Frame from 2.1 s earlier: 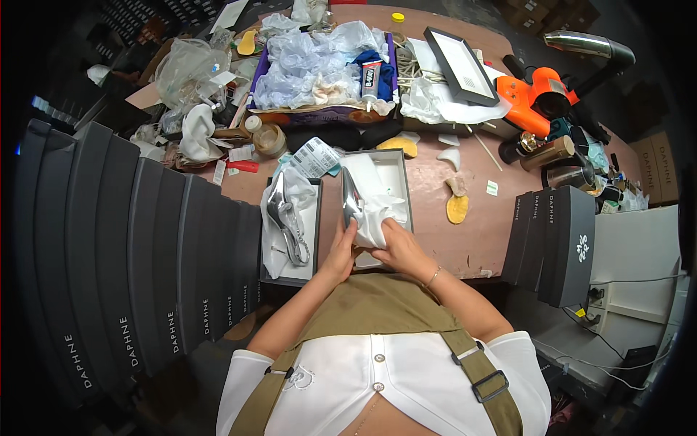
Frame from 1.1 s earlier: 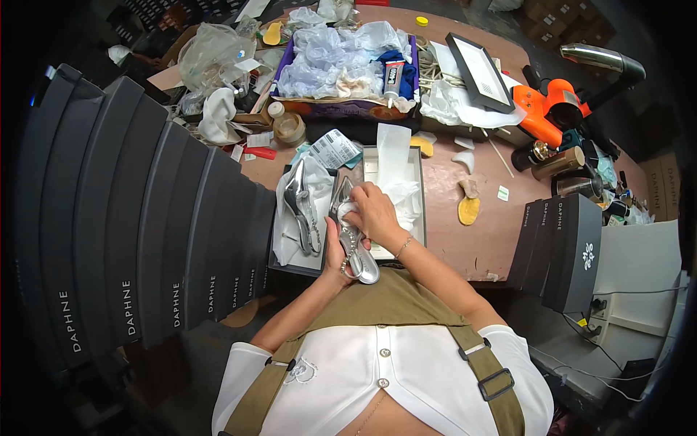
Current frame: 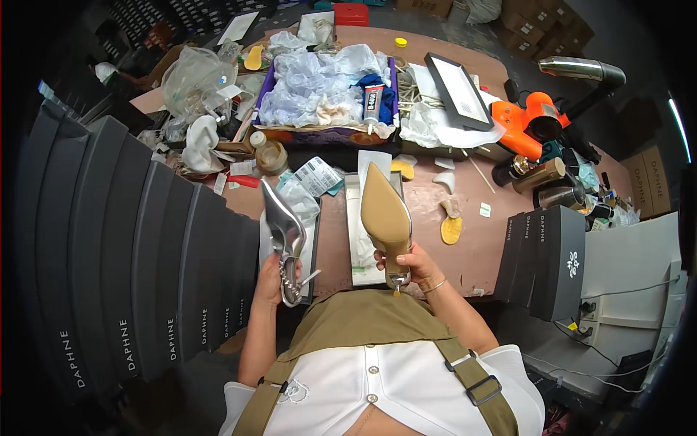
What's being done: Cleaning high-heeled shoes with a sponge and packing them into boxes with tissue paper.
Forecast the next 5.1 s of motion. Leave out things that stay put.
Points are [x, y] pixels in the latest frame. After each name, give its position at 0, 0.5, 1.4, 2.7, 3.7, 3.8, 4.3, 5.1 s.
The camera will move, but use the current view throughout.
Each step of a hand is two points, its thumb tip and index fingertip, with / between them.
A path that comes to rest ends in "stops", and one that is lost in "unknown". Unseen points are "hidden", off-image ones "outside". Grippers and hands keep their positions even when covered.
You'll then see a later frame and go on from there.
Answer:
silver high-heeled shoe: [285, 235] [355, 265] [339, 270] [301, 290] [305, 289] [302, 289] [342, 283] [333, 280]
yellow sponge pad with beige cloth: [451, 221] [451, 221] [452, 220] [263, 143] [267, 151] [283, 147] [353, 262] [342, 231]
left hand: [285, 252]/[296, 253] [343, 282]/[353, 274] [345, 237]/[365, 248] [283, 268]/[309, 253] [279, 263]/[307, 254] [274, 261]/[302, 251] [333, 240]/[352, 231] [318, 247]/[340, 239]
right hand: [398, 258]/[383, 240] [376, 237]/[362, 225] [449, 207]/[451, 203] [275, 150]/[258, 133] [283, 142]/[267, 128] [282, 138]/[277, 124] [353, 266]/[354, 261] [335, 258]/[342, 251]

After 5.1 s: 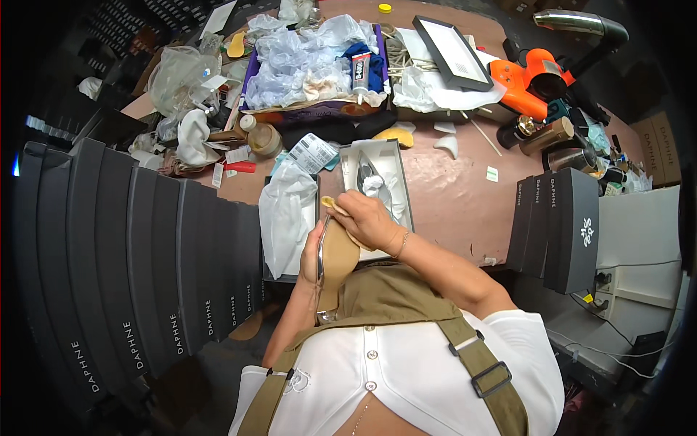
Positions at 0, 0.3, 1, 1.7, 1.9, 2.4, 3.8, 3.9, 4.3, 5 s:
silver high-heeled shoe: [372, 185] [372, 185] [372, 185] [372, 185] [372, 185] [353, 197] [335, 256] [330, 256] [333, 263] [333, 250]
silver high-heeled shoe: [335, 259] [332, 258] [333, 260] [326, 251] [303, 231] [278, 223] stops
yellow sponge pad with beige cloth: [335, 209] [347, 241] [328, 208] [380, 204] [392, 228] [401, 215] [329, 230] [322, 253] [318, 234] [331, 286]
left hand: [316, 227]/[337, 217] [315, 220]/[342, 219] [311, 222]/[335, 214] [306, 215]/[336, 212] [292, 197]/[302, 188] [290, 183]/[325, 179] [315, 218]/[340, 215] [313, 220]/[332, 212] [312, 224]/[336, 216] [315, 221]/[348, 224]
right hand: [330, 237]/[337, 230] [348, 248]/[357, 240] [330, 245]/[331, 237] [363, 210]/[369, 205] [370, 210]/[377, 209] [378, 197]/[371, 203] [332, 257]/[332, 243] [327, 261]/[317, 237] [327, 257]/[324, 239] [349, 272]/[349, 262]

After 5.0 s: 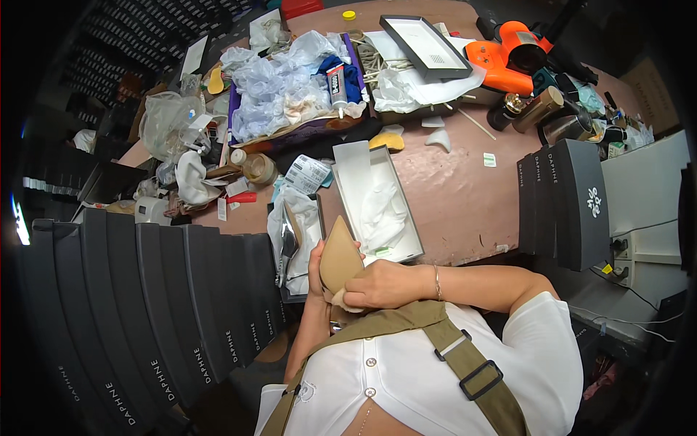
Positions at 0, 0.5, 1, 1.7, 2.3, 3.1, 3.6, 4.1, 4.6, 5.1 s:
silver high-heeled shoe: [340, 265] [342, 247] [319, 223] [309, 228] [305, 190] [308, 206] [347, 239] [369, 224] [366, 218] [342, 232]
yellow sponge pad with beige cloth: [343, 300] [330, 281] [413, 174] [413, 174] [413, 174] [413, 174] [413, 174] [413, 174] [413, 174] [403, 167]
black sponge pad: hidden hidden hidden hidden hidden [351, 259] [339, 221] [401, 176] [434, 164] [434, 164]
left hand: [318, 240]/[351, 237] [323, 234]/[351, 231] [269, 192]/[285, 182] [325, 226]/[336, 219] [321, 212]/[332, 213] [301, 214]/[328, 211] [377, 257]/[375, 259] [386, 261]/[384, 267] [375, 248]/[365, 243] [322, 195]/[340, 194]
right hand: [357, 285]/[355, 275] [342, 256]/[337, 240] [381, 204]/[377, 183] [355, 263]/[342, 234] [375, 140]/[364, 132] [371, 270]/[355, 258] [348, 223]/[341, 216] [401, 165]/[402, 157] [380, 205]/[383, 168] [392, 177]/[399, 164]

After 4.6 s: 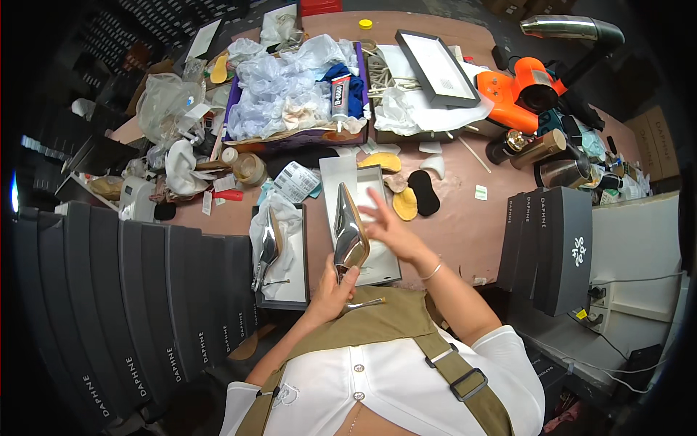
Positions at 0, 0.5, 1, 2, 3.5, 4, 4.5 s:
silver high-heeled shoe: [350, 240] [323, 249] [314, 244] [313, 275] [334, 281] [327, 276] [322, 277]
yellow sponge pad with beige cloth: [402, 197] [393, 189] [396, 206] [337, 293] [420, 228] stops
black sponge pad: [424, 193] [424, 193] [424, 193] [424, 193] [305, 229] [319, 217] [320, 255]
left hand: [354, 270]/[345, 261] [308, 209]/[326, 210] [290, 214]/[316, 210] [288, 238]/[315, 234] [301, 235]/[325, 223] [300, 244]/[336, 236] [292, 242]/[325, 226]
right hand: [365, 227]/[373, 189] [381, 198]/[390, 185] [393, 205]/[389, 193] [347, 290]/[332, 278] [325, 247]/[312, 238] [324, 212]/[313, 203] [334, 262]/[319, 250]

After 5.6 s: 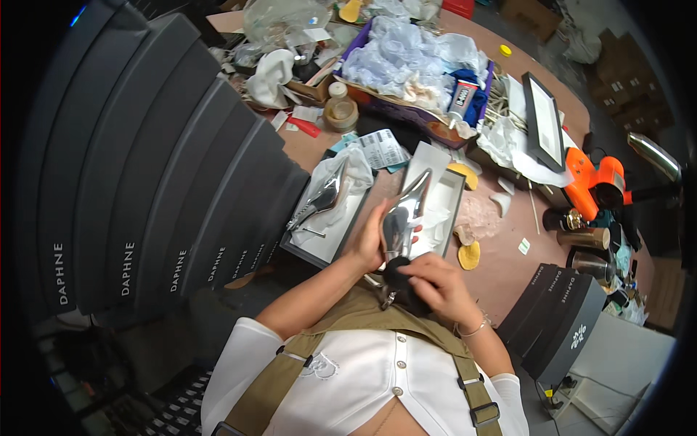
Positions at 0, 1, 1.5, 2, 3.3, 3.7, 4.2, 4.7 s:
silver high-heeled shoe: [401, 231] [423, 247] stops
silver high-heeled shoe: [322, 197] [388, 243] [396, 251] [375, 241] [391, 253] [389, 252] [391, 243] [388, 246]
black sponge pad: [404, 283] [415, 211] [418, 194] [453, 223] [433, 196] [381, 247] [443, 219] [395, 231]
left hand: [383, 200]/[409, 204] [377, 276]/[380, 246] [380, 242]/[377, 194] [383, 244]/[393, 230] [374, 217]/[410, 226] [357, 213]/[399, 224] [371, 217]/[393, 212] [369, 220]/[398, 224]
right hand: [412, 281]/[402, 269] [426, 225]/[424, 205] [431, 217]/[423, 188] [462, 221]/[466, 200] [432, 202]/[434, 187] [387, 263]/[382, 248] [437, 235]/[443, 211] [418, 227]/[415, 209]

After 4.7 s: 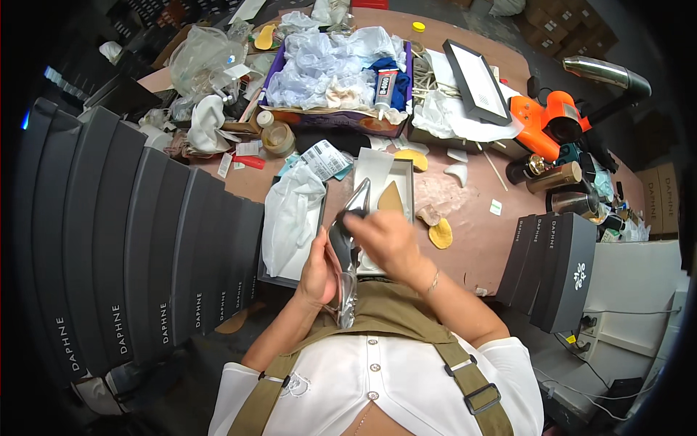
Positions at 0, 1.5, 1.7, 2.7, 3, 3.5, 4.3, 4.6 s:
silver high-heeled shoe: [346, 251] [347, 243] [346, 250] [353, 239] [345, 244] [350, 250] [354, 240] [362, 244]
yellow sponge pad with beige cloth: [438, 228] [332, 264] [333, 262] [418, 266] stops
black sponge pad: [344, 234] [424, 204] [424, 204] [425, 190] [384, 221] [337, 241] [436, 196] [436, 196]
left hand: [321, 232]/[349, 227] [319, 236]/[339, 237] [312, 240]/[347, 231] [313, 228]/[340, 219] [310, 233]/[329, 216] [316, 238]/[343, 229] [325, 218]/[363, 211] [335, 223]/[373, 225]
right hand: [368, 224]/[357, 208] [366, 239]/[350, 220] [362, 246]/[345, 230] [423, 197]/[430, 181] [394, 232]/[389, 209] [350, 230]/[347, 222] [382, 228]/[404, 176] [371, 225]/[379, 178]

